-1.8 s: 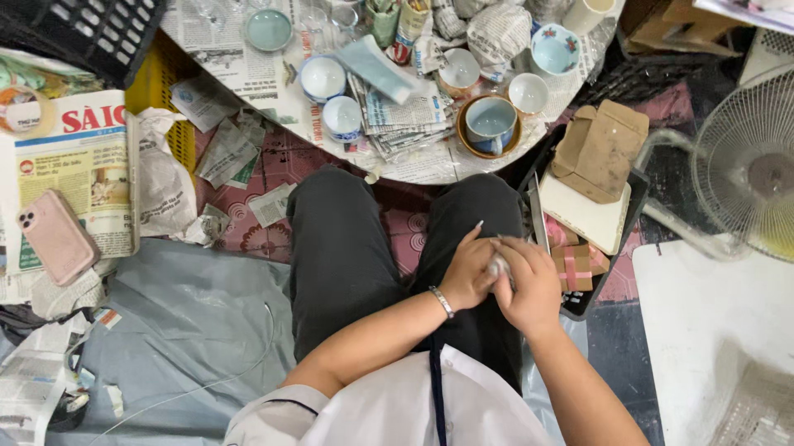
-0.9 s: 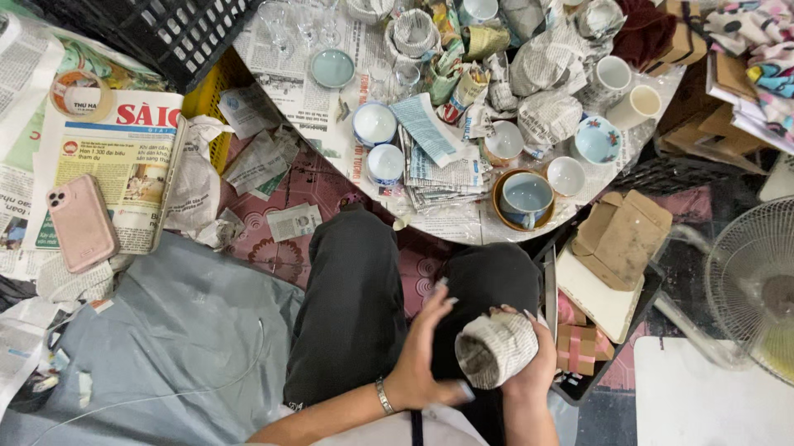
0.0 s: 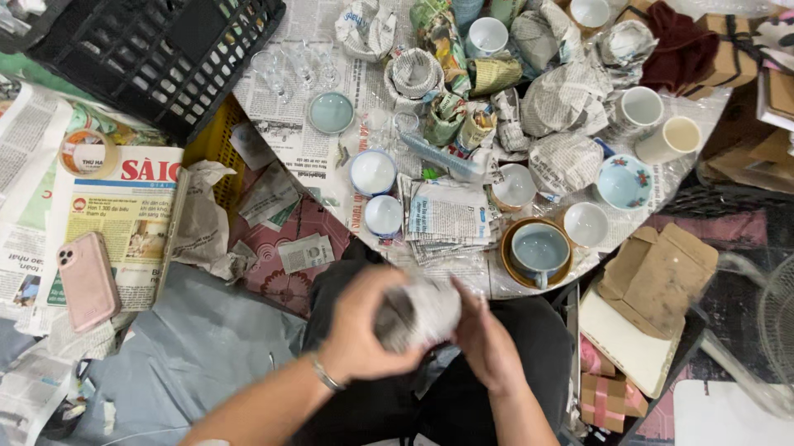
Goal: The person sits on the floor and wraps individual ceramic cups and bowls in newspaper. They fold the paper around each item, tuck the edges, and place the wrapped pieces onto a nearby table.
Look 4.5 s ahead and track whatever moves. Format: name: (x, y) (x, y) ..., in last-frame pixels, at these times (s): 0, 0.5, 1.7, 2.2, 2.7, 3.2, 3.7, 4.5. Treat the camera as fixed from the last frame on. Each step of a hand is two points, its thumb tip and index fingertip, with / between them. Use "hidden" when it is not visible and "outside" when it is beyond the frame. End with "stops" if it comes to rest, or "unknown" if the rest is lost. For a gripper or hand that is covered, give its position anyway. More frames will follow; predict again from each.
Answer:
small cup wrapped in grey newspaper: (416, 316) (363, 29) (372, 57) stops
left hand: (419, 338)/(407, 277) (380, 48)/(349, 3) (407, 145)/(405, 136) (410, 137)/(408, 127) (406, 127)/(402, 117) (401, 119)/(399, 112) (399, 115)/(400, 111) (432, 129)/(413, 81)
right hand: (482, 304)/(454, 283) (478, 300)/(468, 287) (558, 177)/(564, 158) (544, 117)/(554, 71) (542, 87)/(550, 88) (544, 92)/(550, 93) (558, 75)/(561, 61) (539, 71)/(531, 46)

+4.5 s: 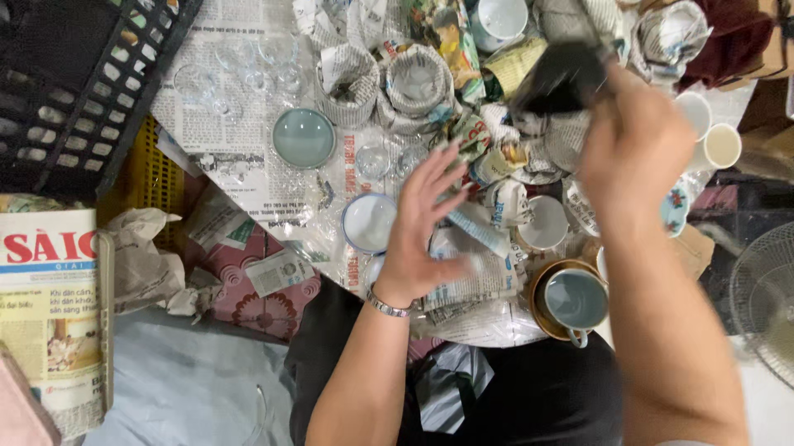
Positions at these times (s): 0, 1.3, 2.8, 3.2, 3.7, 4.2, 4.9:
blue-printed newspaper sheet: (478, 230) (527, 213) (531, 220) (547, 353) outside outside outside
glossy black dish: (561, 81) (441, 202) (447, 221) stops
left hand: (475, 250)/(435, 160) (434, 183)/(422, 157) (520, 272)/(521, 201) (553, 362)/(550, 288) outside outside outside
right hand: (600, 112)/(596, 77) (557, 246)/(567, 243) (539, 236)/(549, 200) (538, 354)/(566, 334) outside/(610, 423) outside/(580, 434) outside/(561, 442)

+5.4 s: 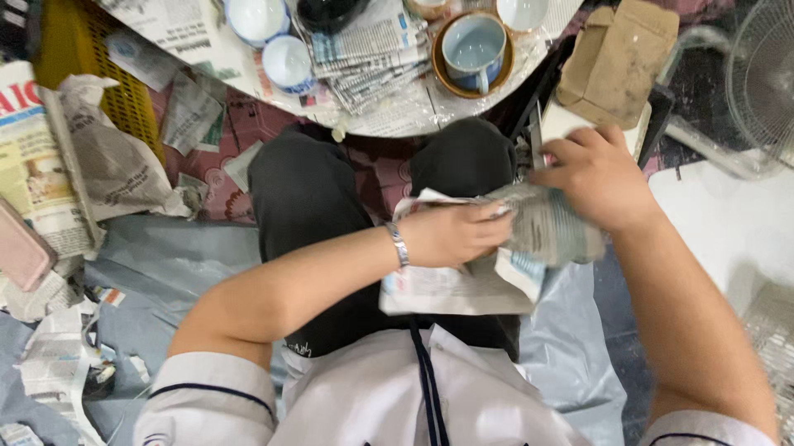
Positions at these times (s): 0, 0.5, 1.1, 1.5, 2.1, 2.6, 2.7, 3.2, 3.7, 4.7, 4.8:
blue-printed newspaper sheet: (490, 248) (468, 218) (448, 208) (461, 214) (459, 192) (465, 184) (468, 173) (463, 180) (469, 170) (470, 162) (467, 156)
tall cream cup with blue label: outside outside outside outside outside outside outside (449, 253) (485, 237) (476, 203) (478, 195)
left hand: (472, 259)/(505, 229) (517, 246)/(518, 198) (482, 249)/(490, 202) (486, 262)/(495, 207) (488, 230)/(504, 209) (491, 210)/(510, 195) (492, 212)/(512, 198) (509, 250)/(529, 206) (466, 273)/(476, 184) (458, 235)/(476, 181) (466, 232)/(476, 180)
right hand: (555, 187)/(533, 181) (434, 313)/(403, 297) (504, 269)/(508, 217) (557, 165)/(554, 146) outside outside outside (476, 271)/(476, 272) (489, 265)/(489, 253) (506, 234)/(504, 216) (508, 230)/(508, 216)

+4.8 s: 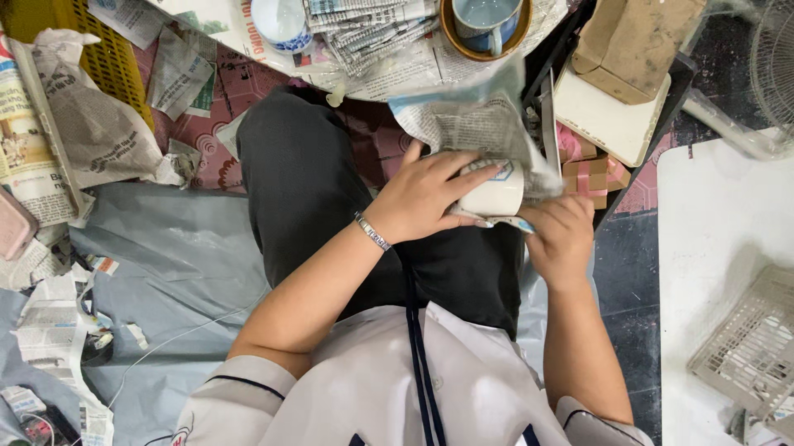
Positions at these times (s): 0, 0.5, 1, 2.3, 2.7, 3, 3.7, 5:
blue-printed newspaper sheet: (481, 142) (506, 163) (499, 184) (472, 157) (488, 178) (460, 232) (461, 253) (472, 254)
left hand: (475, 226)/(490, 170) (481, 159)/(491, 137) (489, 201)/(488, 149) (456, 229)/(448, 195) (479, 248)/(463, 169) (477, 303)/(466, 214) (475, 296)/(452, 206) (479, 287)/(472, 209)
right hand: (519, 225)/(521, 210) (478, 228)/(485, 208) (489, 235)/(503, 171) (482, 201)/(506, 150) (487, 229)/(510, 190) (490, 274)/(504, 224) (486, 320)/(502, 278) (501, 293)/(473, 247)

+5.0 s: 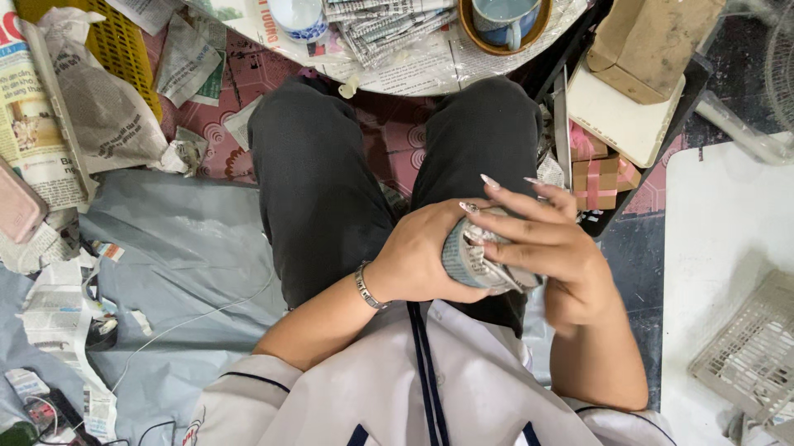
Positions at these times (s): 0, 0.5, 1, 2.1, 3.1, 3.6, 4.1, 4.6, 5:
blue-printed newspaper sheet: (484, 251) (431, 165) (493, 177) (516, 197) (527, 197) (535, 189) (528, 194) (522, 199) (507, 200)
left hand: (489, 286)/(485, 207) (485, 177)/(493, 147) (505, 181)/(531, 163) (524, 256)/(487, 152) (532, 198)/(522, 151) (518, 193)/(534, 157) (518, 194)/(553, 172) (519, 191)/(545, 165) (516, 182)/(537, 170)
right hand: (514, 291)/(485, 244) (496, 209)/(505, 166) (498, 205)/(564, 148) (492, 215)/(511, 170) (506, 223)/(542, 164) (519, 209)/(531, 222) (504, 224)/(518, 210) (497, 235)/(532, 221) (494, 239)/(510, 217)

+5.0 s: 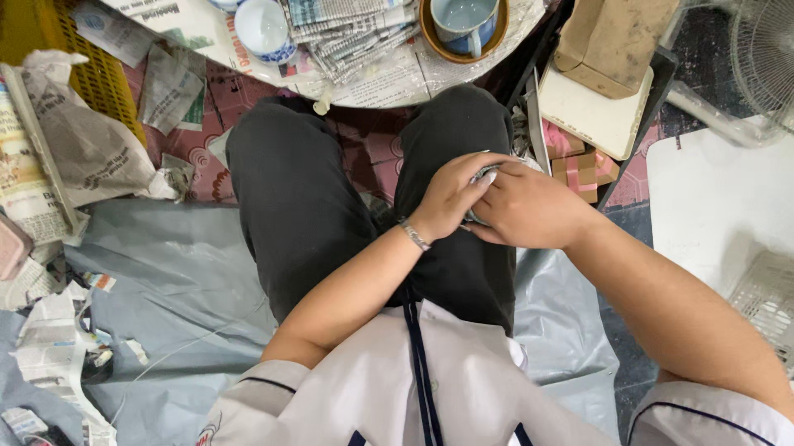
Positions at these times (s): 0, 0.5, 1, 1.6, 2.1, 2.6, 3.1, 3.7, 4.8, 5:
blue-printed newspaper sheet: (481, 192) (475, 193) (478, 189) (462, 193) (447, 196) (450, 190) (430, 219) (439, 204) (370, 34) outside
left hand: (487, 173)/(508, 160) (480, 159)/(498, 158) (451, 159)/(472, 112) (450, 176)/(458, 144) (421, 182)/(436, 146) (468, 210)/(457, 179) (424, 165)/(437, 166) (453, 234)/(431, 173) (371, 33)/outside (339, 4)/outside
right hand: (473, 231)/(486, 208) (473, 224)/(480, 203) (463, 217)/(462, 170) (480, 188)/(484, 166) (462, 197)/(468, 173) (497, 158)/(469, 153) (409, 257)/(422, 191) (468, 187)/(466, 151) (407, 19)/(397, 5) outside

